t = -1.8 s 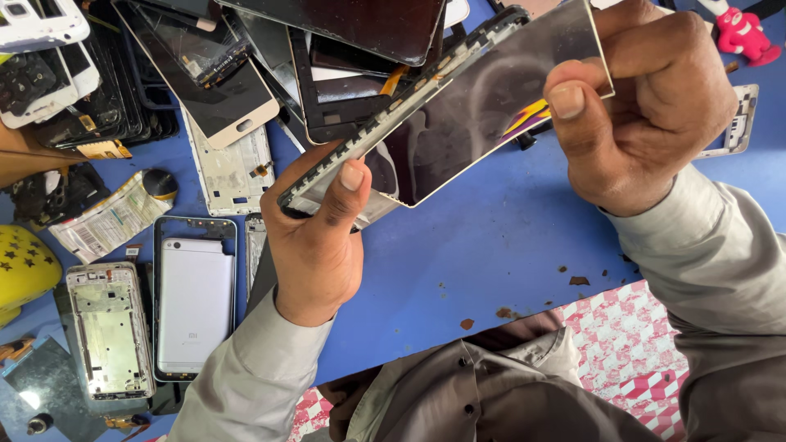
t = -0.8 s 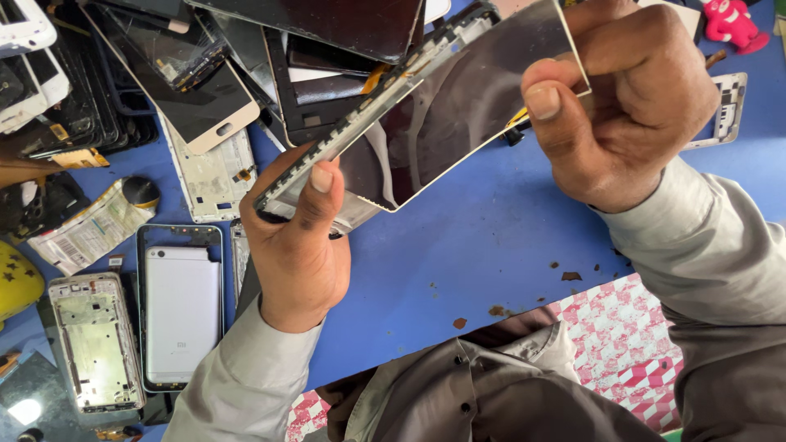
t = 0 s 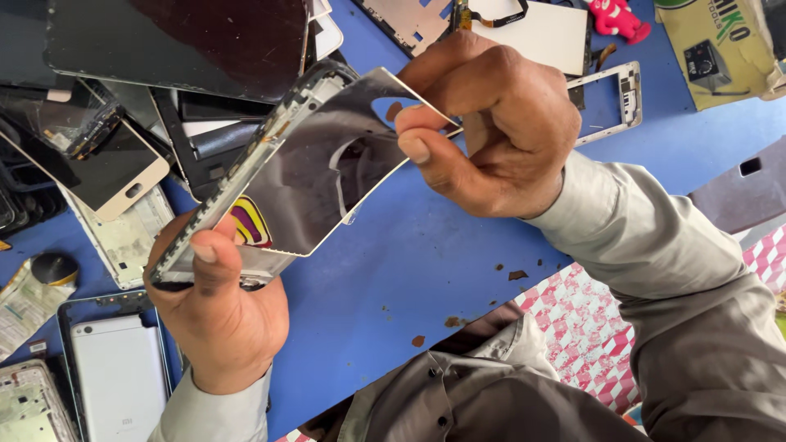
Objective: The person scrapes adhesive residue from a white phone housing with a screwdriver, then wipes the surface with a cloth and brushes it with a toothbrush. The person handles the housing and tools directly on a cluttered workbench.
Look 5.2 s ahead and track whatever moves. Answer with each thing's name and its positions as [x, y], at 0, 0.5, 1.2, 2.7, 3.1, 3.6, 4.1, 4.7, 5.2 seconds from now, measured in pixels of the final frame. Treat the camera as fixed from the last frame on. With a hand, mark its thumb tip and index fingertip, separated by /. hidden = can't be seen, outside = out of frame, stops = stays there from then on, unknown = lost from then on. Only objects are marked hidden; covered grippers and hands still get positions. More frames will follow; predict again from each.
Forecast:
white phone housing with black rim: [249, 178] [248, 175] [263, 179] [265, 181] [264, 181] [269, 177] [271, 180] [279, 190] [272, 173]
shiny reflective film sheet: [338, 162] [338, 152] [347, 149] [348, 154] [347, 155] [350, 147] [352, 150] [406, 46] [435, 15]
left hand: [200, 256]/[227, 227] [211, 262]/[235, 240] [218, 248]/[246, 215] [218, 248]/[244, 216] [218, 249]/[242, 221] [225, 242]/[249, 216] [228, 242]/[251, 210] [213, 244]/[246, 205] [197, 230]/[235, 208]
right hand: [403, 131]/[448, 106] [404, 126]/[444, 100] [409, 115]/[453, 98] [410, 120]/[450, 103] [410, 121]/[452, 105] [413, 113]/[444, 100] [414, 114]/[438, 100] outside/[548, 12] outside

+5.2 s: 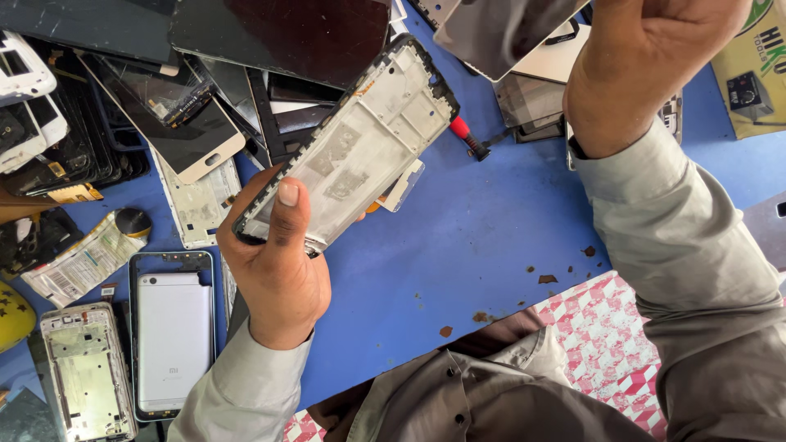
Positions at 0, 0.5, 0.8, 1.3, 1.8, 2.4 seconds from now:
white phone housing with black rim: [350, 147] [356, 151] [363, 158] [364, 160] [365, 162] [368, 166]
shiny reflective film sheet: [506, 25] [489, 84] [425, 169] [439, 186] stops
left hand: [285, 188]/[310, 177] [301, 190]/[328, 175] [314, 201]/[336, 165] [316, 199]/[339, 162] [322, 206]/[340, 164] [331, 209]/[344, 166]
right hand: outside/[643, 4] [534, 40]/[546, 37] [411, 141]/[442, 116] [436, 119]/[421, 127] [446, 121]/[419, 127] [430, 133]/[419, 131]

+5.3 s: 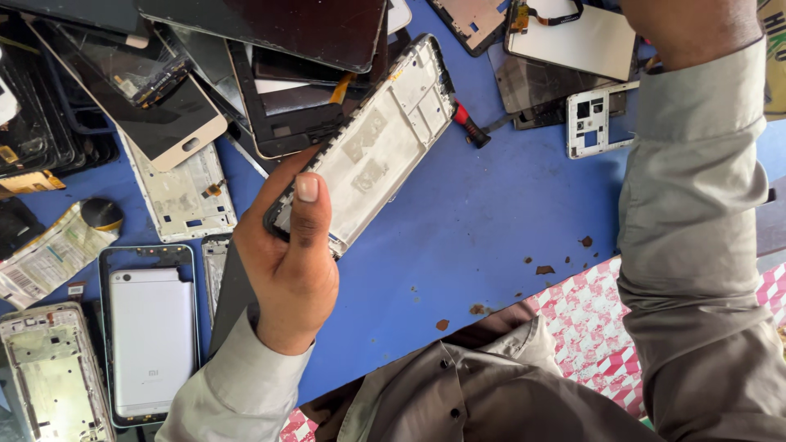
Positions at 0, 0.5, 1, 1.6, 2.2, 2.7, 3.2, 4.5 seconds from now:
white phone housing with black rim: [365, 147] [365, 148] [362, 141] [352, 128] [354, 151] [360, 145] [367, 151] [372, 160]
blue and pink toothbrush: hidden hidden hidden [448, 96] [443, 128] [470, 104] [514, 68] [459, 144]
left hand: [309, 180]/[333, 146] [309, 179]/[332, 147] [293, 187]/[332, 147] [288, 195]/[328, 151] [280, 202]/[328, 155] [287, 216]/[329, 151] [294, 225]/[330, 167] [304, 220]/[341, 157]

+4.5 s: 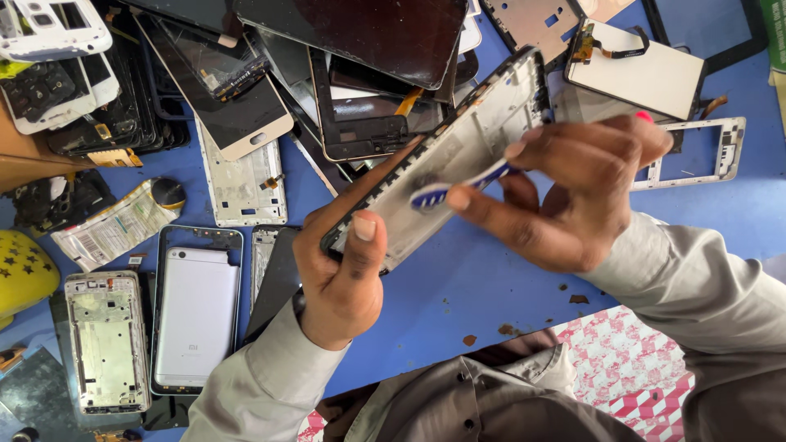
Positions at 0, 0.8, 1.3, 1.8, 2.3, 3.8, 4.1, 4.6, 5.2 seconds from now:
white phone housing with black rim: [440, 166] [434, 154] [432, 154] [415, 148] [405, 145] [391, 121] [389, 119] [380, 114] [397, 117]
blue and pink toothbrush: [531, 160] [546, 117] [564, 98] [580, 89] [525, 125] [518, 145] [482, 177] [516, 136] [478, 185]
left hand: [374, 213]/[407, 160] [361, 211]/[399, 165] [361, 204]/[393, 167] [335, 195]/[374, 162] [328, 190]/[369, 157] [293, 191]/[343, 156] [293, 185]/[348, 160] [292, 196]/[336, 158] [305, 198]/[347, 151]
right hand: [465, 192]/[447, 209] [515, 133]/[463, 148] [520, 131]/[479, 128] [544, 96]/[548, 83] [493, 126]/[481, 100] [461, 130]/[463, 119] [450, 160]/[475, 170] [479, 138]/[470, 124] [451, 170]/[446, 170]

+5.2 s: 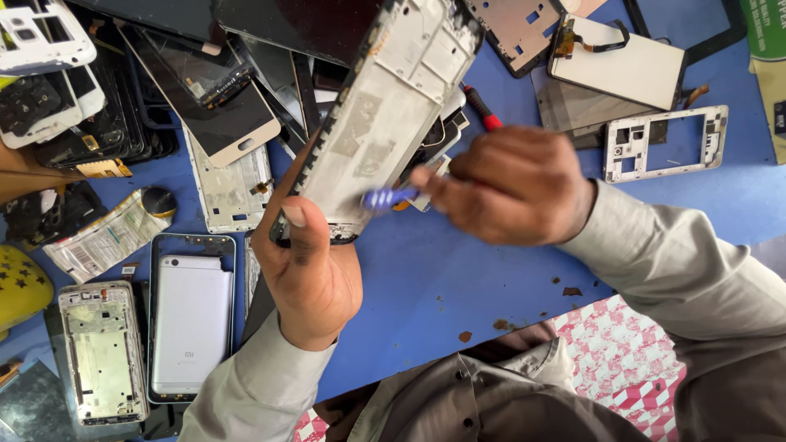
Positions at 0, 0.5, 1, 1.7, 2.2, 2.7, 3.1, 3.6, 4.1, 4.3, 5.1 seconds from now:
white phone housing with black rim: [381, 118] [384, 121] [396, 120] [414, 120] [430, 133] [433, 134] [418, 137] [408, 134] [383, 131] [420, 132] [430, 141]
blue and pink toothbrush: [464, 182] [525, 130] [518, 137] [497, 163] [505, 159] [540, 121] [538, 111] [558, 81] [550, 83] [546, 103] [515, 159]
left hand: [293, 200]/[335, 153] [279, 202]/[340, 148] [295, 209]/[347, 149] [352, 226]/[358, 154] [387, 213]/[383, 137] [384, 214]/[392, 129] [365, 213]/[375, 127] [354, 212]/[362, 131] [328, 219]/[334, 135] [369, 227]/[379, 150] [381, 244]/[388, 151]
right hand: [438, 169]/[431, 168] [488, 118]/[492, 94] [489, 123]/[514, 112] [454, 162]/[479, 136] [462, 148]/[488, 122] [489, 113]/[522, 90] [483, 107]/[518, 74] [495, 95]/[538, 60] [488, 93]/[531, 63] [485, 112]/[528, 71] [455, 183]/[481, 139]

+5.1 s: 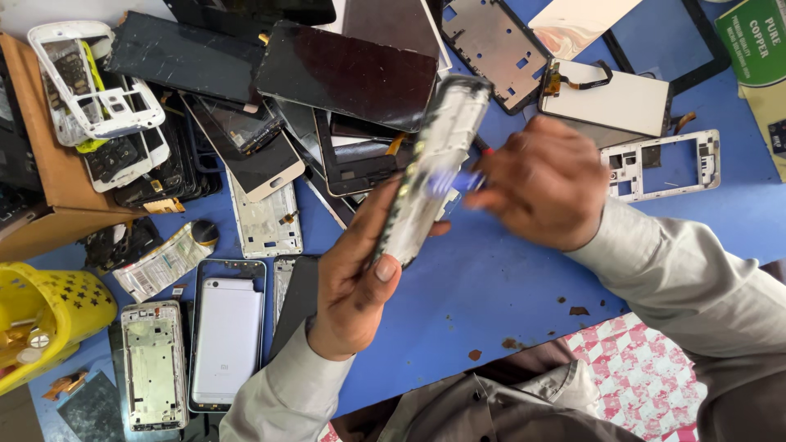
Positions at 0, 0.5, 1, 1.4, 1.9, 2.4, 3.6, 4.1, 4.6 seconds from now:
white phone housing with black rim: [430, 172] [426, 168] [403, 159] [357, 140] [317, 175] [260, 199] [246, 254] [248, 249] [249, 244]
blue and pink toothbrush: [510, 184] [487, 190] [455, 240] [477, 197] [490, 177] [467, 211] [455, 242] [473, 202] [483, 193]
left hand: [390, 262]/[395, 182] [339, 258]/[394, 174] [320, 263]/[388, 181] [311, 251]/[351, 165] [353, 252]/[349, 162] [332, 240]/[309, 162] [284, 281]/[284, 190] [279, 270]/[296, 197] [281, 268]/[299, 192]
right hand: [456, 207]/[479, 168] [437, 218]/[467, 185] [420, 261]/[448, 228] [438, 219]/[473, 184] [442, 207]/[482, 175] [425, 227]/[456, 200] [425, 259]/[450, 228] [436, 227]/[466, 193] [432, 223]/[460, 184]

